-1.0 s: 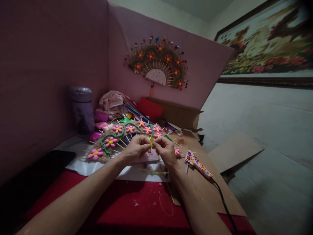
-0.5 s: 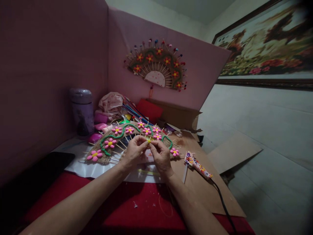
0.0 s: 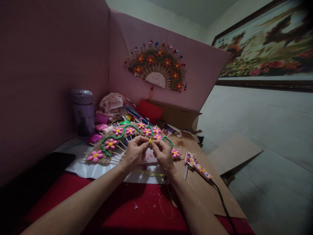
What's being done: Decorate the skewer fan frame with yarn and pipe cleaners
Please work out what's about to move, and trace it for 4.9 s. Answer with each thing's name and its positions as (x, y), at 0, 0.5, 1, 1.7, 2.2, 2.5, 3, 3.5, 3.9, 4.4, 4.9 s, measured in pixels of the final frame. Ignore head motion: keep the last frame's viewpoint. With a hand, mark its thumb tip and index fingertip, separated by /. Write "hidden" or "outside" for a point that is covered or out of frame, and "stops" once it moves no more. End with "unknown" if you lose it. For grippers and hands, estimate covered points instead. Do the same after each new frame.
small coiled yellow pipe cleaner: (150, 140) (152, 142) (149, 143) (152, 140) (152, 141) (151, 142) (153, 142) (153, 142) (154, 145) stops
left hand: (153, 142)/(150, 143) (155, 146)/(154, 143) (153, 144)/(148, 144) (154, 143)/(152, 144) (153, 144)/(152, 145) (152, 143)/(151, 144) (154, 143)/(153, 145) (154, 144)/(153, 146) stops
right hand: (152, 143)/(150, 146) (153, 145)/(155, 149) (150, 145)/(149, 148) (152, 143)/(153, 147) (152, 145)/(152, 150) (153, 143)/(151, 148) (155, 142)/(155, 144) (156, 144)/(156, 145) (156, 146)/(157, 147) stops

